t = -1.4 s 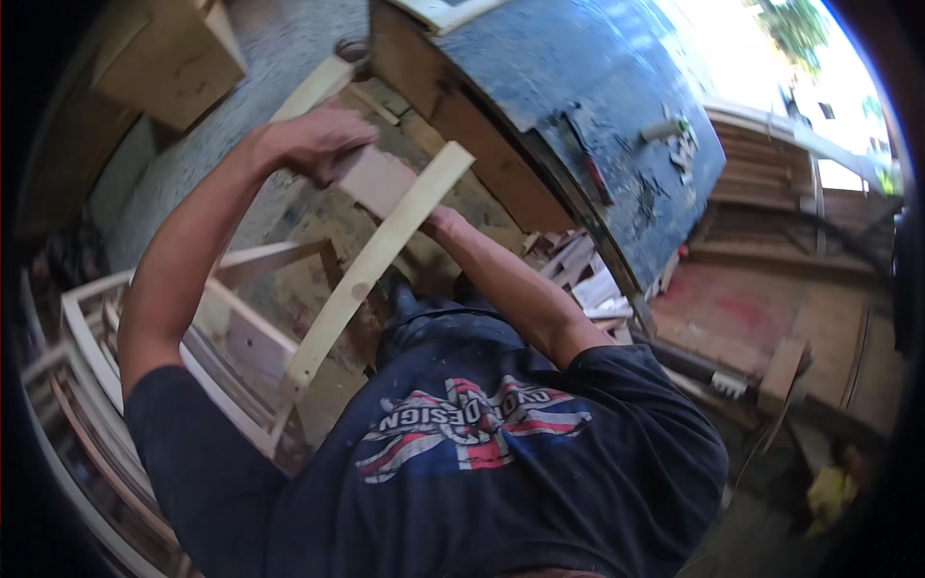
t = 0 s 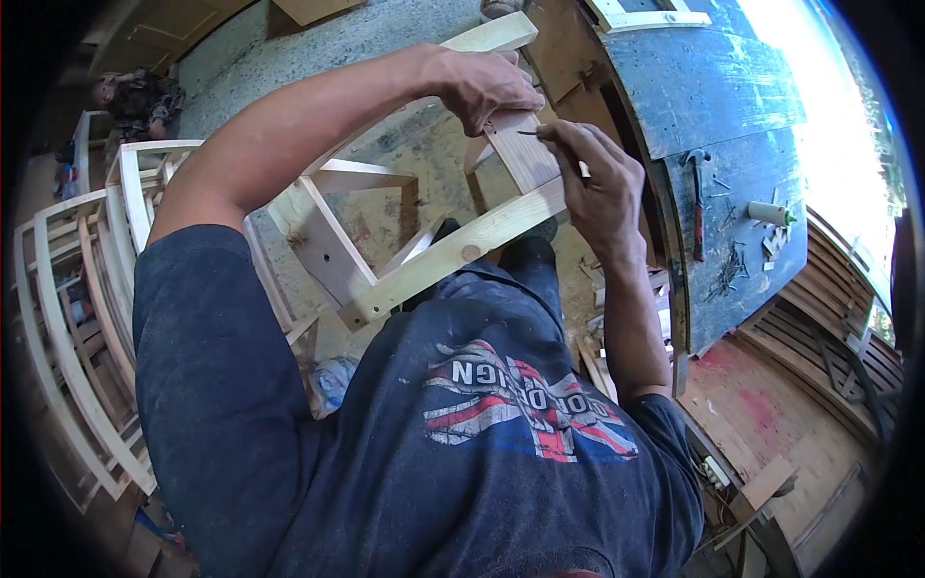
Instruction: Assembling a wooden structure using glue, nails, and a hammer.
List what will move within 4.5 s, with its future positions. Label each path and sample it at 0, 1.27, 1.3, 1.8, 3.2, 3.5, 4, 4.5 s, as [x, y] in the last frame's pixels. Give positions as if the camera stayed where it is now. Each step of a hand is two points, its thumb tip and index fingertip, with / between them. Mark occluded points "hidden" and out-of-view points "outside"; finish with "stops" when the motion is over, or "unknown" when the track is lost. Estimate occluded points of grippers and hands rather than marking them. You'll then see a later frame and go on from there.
wooden chair frame: [397, 202] [423, 178] [418, 180] [430, 184] [426, 174] [434, 172] [432, 173] [426, 173]
claw hammer with red and black handle: [698, 202] [705, 181] [701, 184] [714, 185] [516, 64] [509, 66] [508, 62] [496, 68]
metal nail: [529, 133] hidden hidden hidden [513, 120] stops
left hand: [483, 123]/[514, 114] [477, 125]/[508, 116] [479, 125]/[510, 116] [486, 136]/[511, 83] [507, 125]/[508, 106] [518, 139]/[503, 114] [518, 148]/[497, 116] [518, 146]/[498, 120]
right hand: [555, 148]/[554, 127] [695, 183]/[706, 172] [696, 198]/[707, 187] [695, 201]/[700, 201] [547, 117]/[544, 112] [544, 110]/[542, 111] [543, 111]/[540, 109] [533, 110]/[536, 110]

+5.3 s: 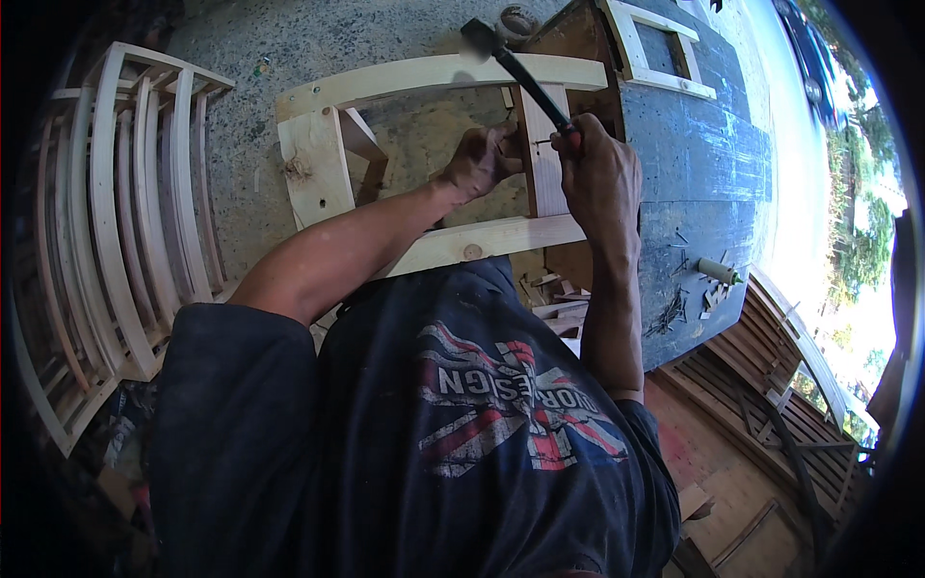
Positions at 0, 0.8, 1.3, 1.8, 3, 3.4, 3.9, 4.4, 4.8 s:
claw hammer with red and black handle: [532, 90] [517, 92] [553, 94] [609, 160] [597, 182] [598, 184] [583, 192] stops
right hand: [565, 135]/[572, 139] [552, 128]/[558, 136] [569, 159]/[588, 111] [602, 229]/[629, 180] [605, 264]/[613, 207] [604, 265]/[614, 207] [599, 271]/[611, 219] [593, 274]/[606, 233] [596, 284]/[612, 246]

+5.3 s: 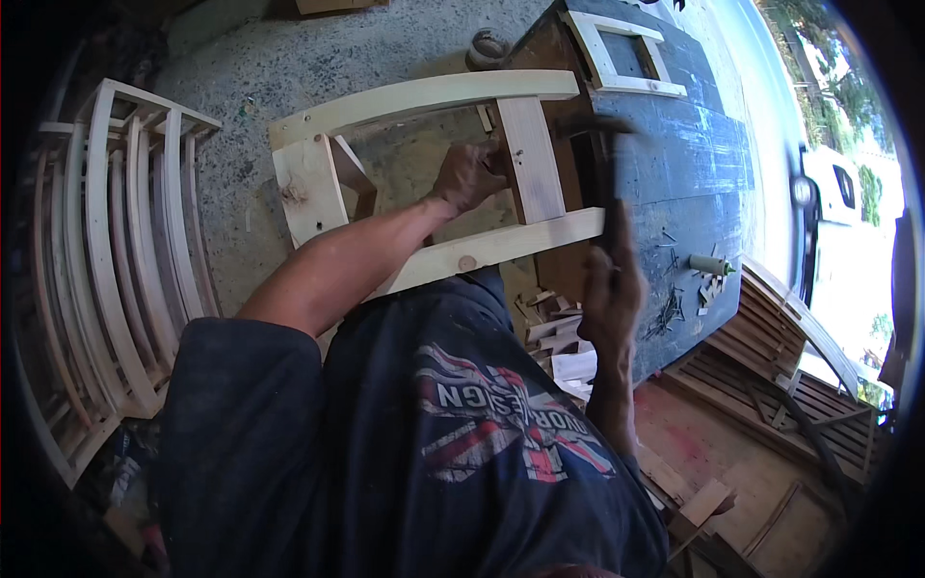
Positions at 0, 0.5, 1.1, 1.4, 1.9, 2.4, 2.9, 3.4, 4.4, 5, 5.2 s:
wooden chair frame: [423, 173] [424, 170] [426, 172] [429, 168] [431, 160] [423, 162] [403, 178] [445, 172] [446, 182] [436, 181] [417, 181]
claw hammer with red and black handle: [610, 181] [791, 305] [572, 193] [599, 202] [591, 193] [561, 197] [601, 252] [538, 257] [530, 258] [543, 245] [588, 211]
left hand: [511, 174]/[504, 158] [513, 178]/[509, 155] [520, 181]/[516, 151] [522, 188]/[520, 162] [524, 177]/[520, 157] [509, 166]/[503, 144] [480, 175]/[485, 152] [477, 188]/[458, 150] [456, 202]/[446, 159] [454, 204]/[446, 164] [466, 190]/[464, 161]
right hand: [607, 269]/[622, 227] [630, 270]/[623, 273] [591, 254]/[595, 217] [589, 284]/[591, 250] [593, 271]/[620, 225] [578, 262]/[594, 214] [579, 272]/[585, 264] [541, 280]/[543, 268] [535, 273]/[536, 265] [548, 268]/[548, 256] [592, 241]/[597, 216]

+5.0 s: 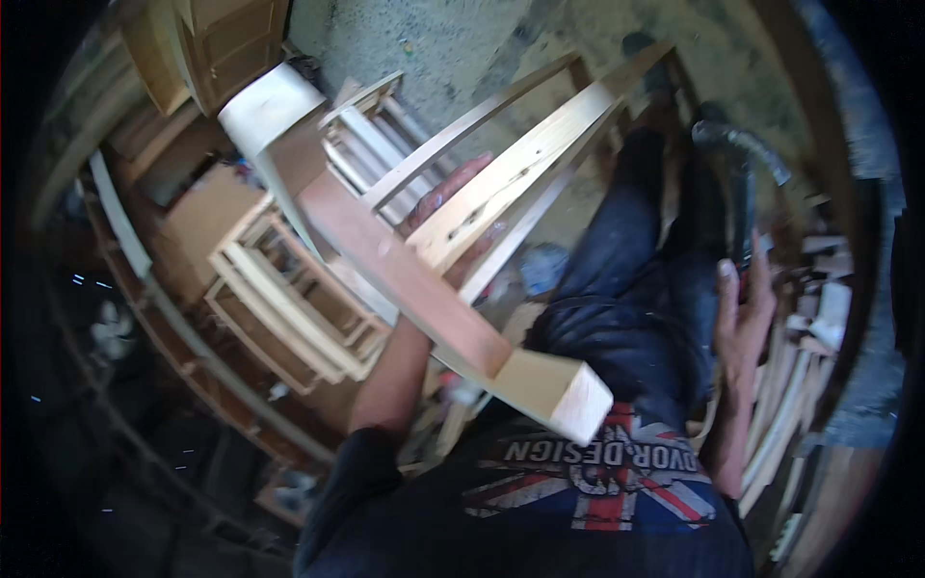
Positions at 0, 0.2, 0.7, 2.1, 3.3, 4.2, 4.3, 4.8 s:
wooden chair frame: [434, 238] [469, 199] [505, 138] [436, 172] [443, 155] [433, 154] stops
claw hammer with red and black handle: [743, 199] [765, 209] [412, 291] hidden hidden hidden hidden hidden
left hand: [496, 227]/[468, 169] [500, 204]/[489, 149] [530, 168]/[524, 136] [359, 219]/[363, 186] [377, 216]/[381, 177] [713, 454]/[772, 437] [717, 446]/[772, 428] [647, 318]/[688, 261]
right hand: [727, 264]/[746, 228] [745, 304]/[781, 235] [558, 405]/[401, 347] unknown

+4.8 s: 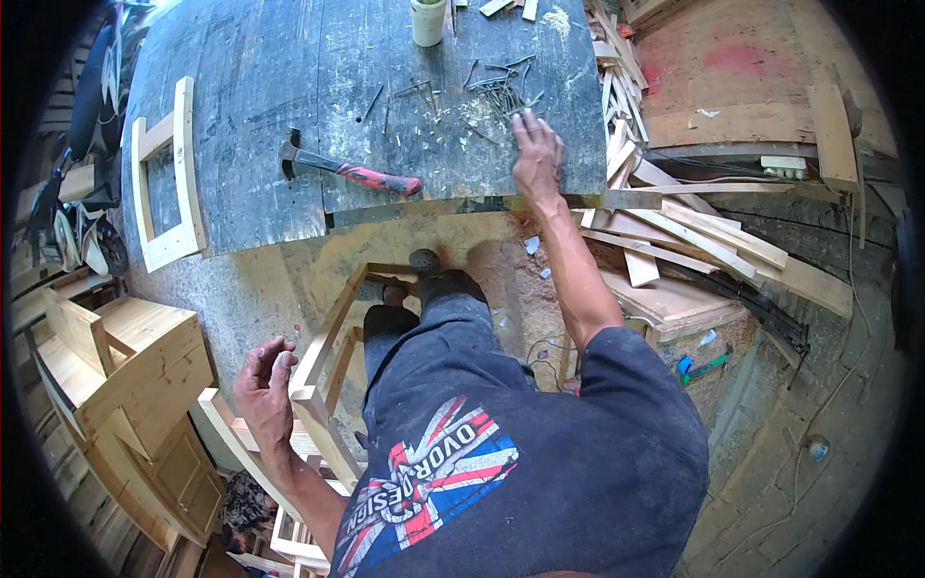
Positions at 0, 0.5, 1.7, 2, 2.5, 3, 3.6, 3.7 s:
claw hammer with red and black handle: [347, 169] [347, 169] [347, 169] [347, 169] [347, 169] [341, 161] [284, 178] [263, 219]
metal nail: hidden hidden hidden [426, 83] [290, 274] [275, 373] [272, 452] [273, 452]
left hand: [282, 356]/[279, 340] [287, 355]/[281, 340] [307, 371]/[301, 359] [307, 374]/[301, 362] [292, 302]/[281, 285] [275, 429]/[261, 424] stops
right hand: [530, 140]/[515, 114] [556, 136]/[545, 107] [437, 102]/[446, 99] [430, 83]/[427, 73] [324, 257]/[322, 251] [361, 175]/[348, 141] [317, 198]/[305, 177] [304, 234]/[288, 212]

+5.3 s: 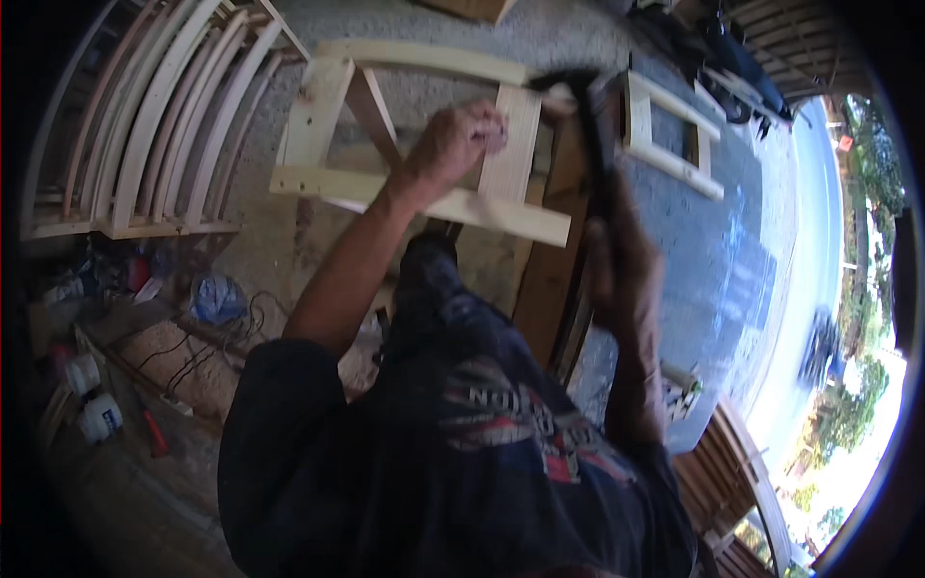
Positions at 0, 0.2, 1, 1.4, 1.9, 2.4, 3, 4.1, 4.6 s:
wooden chair frame: [412, 142] [412, 142] [412, 142] [436, 147] [438, 150] [441, 146] [444, 146] [421, 133] [421, 133]
claw hammer with red and black handle: [597, 144] [652, 126] [845, 299] [828, 264] [567, 178] [641, 204] [581, 224] [643, 355] [646, 366]
metal nail: [496, 127] [496, 133] [517, 145] [517, 145] [517, 145] [517, 145] [517, 145] hidden hidden
left hand: [497, 143]/[504, 133] [498, 135]/[503, 123] [504, 194]/[484, 152] [533, 181]/[517, 140] [530, 179]/[519, 142] [517, 175]/[515, 143] [504, 168]/[509, 147] [420, 235]/[420, 225] [447, 257]/[452, 246]
right hand: [614, 209]/[625, 156] [583, 215]/[577, 182] [742, 265]/[721, 239] [684, 222]/[676, 222] [619, 238]/[612, 206] [626, 242]/[641, 212] [552, 253]/[545, 252] [626, 354]/[625, 362] [632, 366]/[631, 373]

